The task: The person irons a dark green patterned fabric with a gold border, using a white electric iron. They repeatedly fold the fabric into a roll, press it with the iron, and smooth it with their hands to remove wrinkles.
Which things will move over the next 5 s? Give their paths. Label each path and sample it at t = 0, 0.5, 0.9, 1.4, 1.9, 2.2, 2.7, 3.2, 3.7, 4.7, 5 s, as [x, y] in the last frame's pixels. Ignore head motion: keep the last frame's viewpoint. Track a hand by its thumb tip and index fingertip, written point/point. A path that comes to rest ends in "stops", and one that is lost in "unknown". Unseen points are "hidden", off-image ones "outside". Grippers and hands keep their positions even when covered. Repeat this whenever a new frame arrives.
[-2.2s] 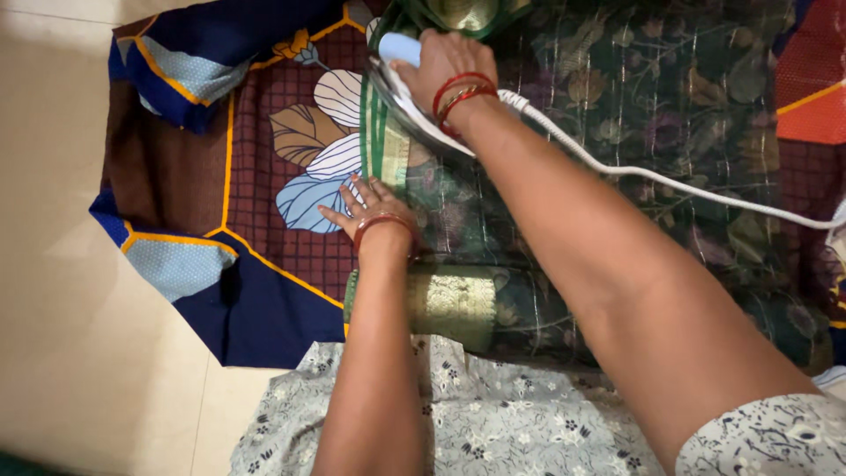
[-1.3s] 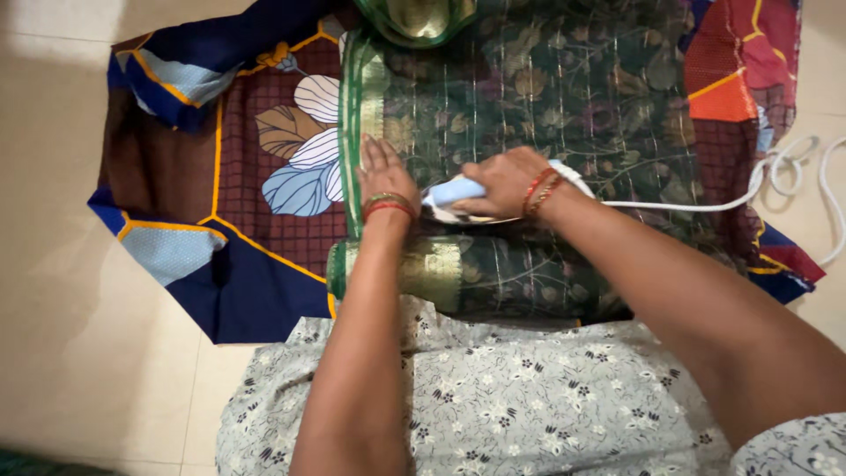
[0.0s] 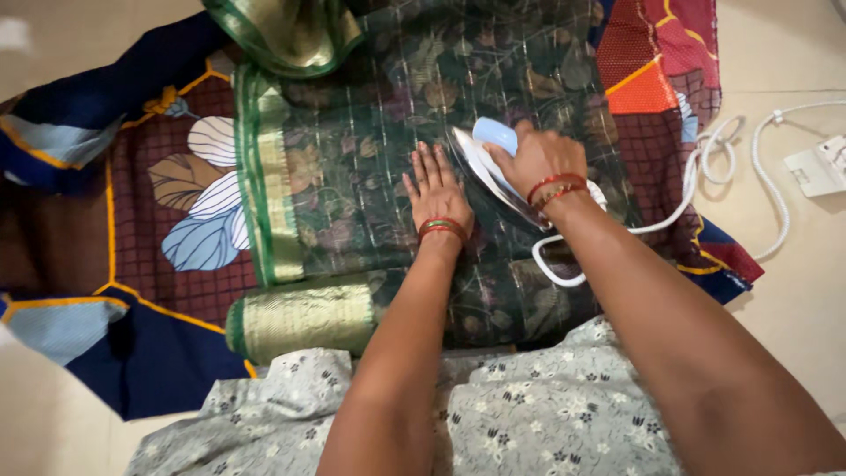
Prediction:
white and blue electric iron: [513, 172] [554, 96] [567, 166] [608, 114] [636, 174] [739, 167] [672, 107] [673, 117] stops
dark green patterned fabric with gold border: [423, 165] [423, 165] [423, 165] [423, 165] [423, 165] [423, 165] [423, 165] [423, 165] [444, 182] [448, 194] [446, 193]
left hand: [456, 185]/[431, 144] [475, 181]/[441, 145] [466, 176]/[435, 139] [504, 185]/[474, 145] [503, 184]/[476, 145] [504, 181]/[475, 143] [505, 183]/[476, 143] [504, 188]/[478, 149] [467, 230]/[458, 198] [413, 283]/[413, 240] [384, 254]/[373, 209]
right hand: [488, 147]/[524, 140] [539, 52]/[575, 55] [552, 131]/[587, 133] [592, 72]/[628, 83] [629, 138]/[666, 141] [725, 130]/[775, 135] [664, 68]/[703, 64] [553, 177]/[554, 154] [530, 228]/[519, 197] [514, 277]/[485, 236] [514, 233]/[503, 202]

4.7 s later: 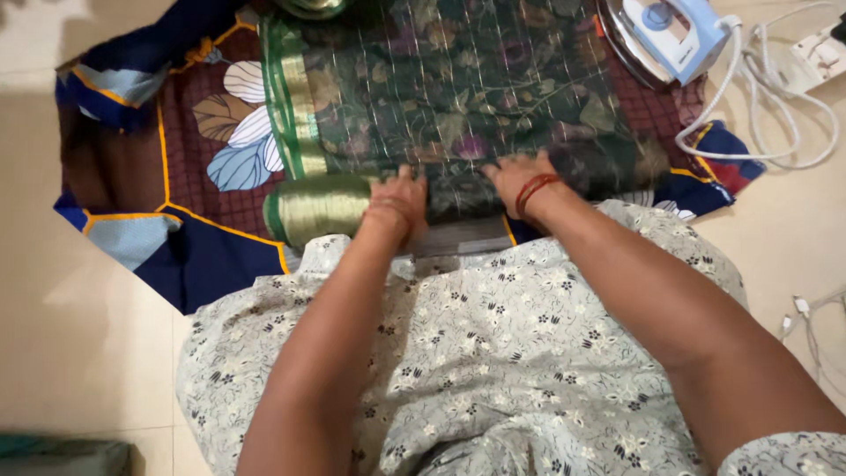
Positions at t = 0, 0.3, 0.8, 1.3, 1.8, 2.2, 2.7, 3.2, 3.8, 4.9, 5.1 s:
dark green patterned fabric with gold border: [447, 106] [444, 101] [438, 94] [442, 113] [445, 125] [445, 126] [444, 120] [442, 105] [438, 89] [442, 107] [442, 109]
left hand: [419, 214]/[418, 174] [390, 182]/[379, 138] [396, 211]/[392, 150] [427, 201]/[375, 173] [385, 208]/[386, 190] [352, 174]/[317, 198] [424, 214]/[408, 179] [388, 174]/[373, 149] [368, 180]/[379, 128] [367, 159]/[364, 145] [415, 188]/[390, 159]
right hand: [516, 204]/[488, 167] [516, 158]/[504, 128] [485, 173]/[495, 128] [482, 212]/[481, 131] [497, 218]/[488, 166] [494, 174]/[492, 150] [490, 153]/[494, 142] [504, 168]/[491, 131] [510, 167]/[506, 110] [521, 139]/[521, 114] [539, 167]/[525, 122]

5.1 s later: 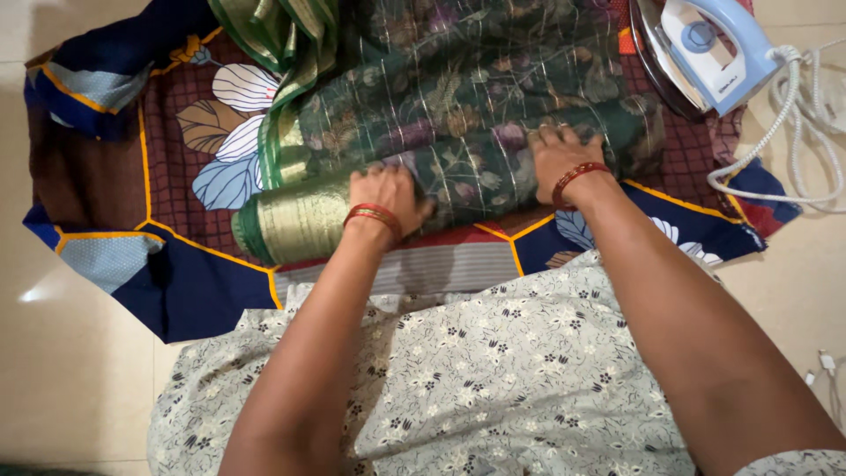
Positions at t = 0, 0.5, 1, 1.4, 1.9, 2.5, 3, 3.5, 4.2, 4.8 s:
dark green patterned fabric with gold border: [449, 122] [450, 123] [445, 143] [441, 124] [439, 103] [455, 122] [453, 114] [446, 109] [438, 116] [436, 108]
left hand: [420, 202]/[395, 171] [398, 196]/[396, 194] [439, 216]/[412, 195] [449, 226]/[410, 165] [335, 92]/[274, 102] [285, 6]/[254, 10] outside [287, 91]/[247, 95] [305, 115]/[271, 83] [364, 115]/[314, 76]
right hand: [548, 182]/[534, 135] [572, 170]/[566, 167] [523, 218]/[555, 204] [460, 161]/[466, 119] [436, 141]/[460, 87] [440, 143]/[463, 85] [444, 140]/[466, 84] [440, 132]/[475, 71] [439, 132]/[469, 76] [462, 130]/[475, 80]

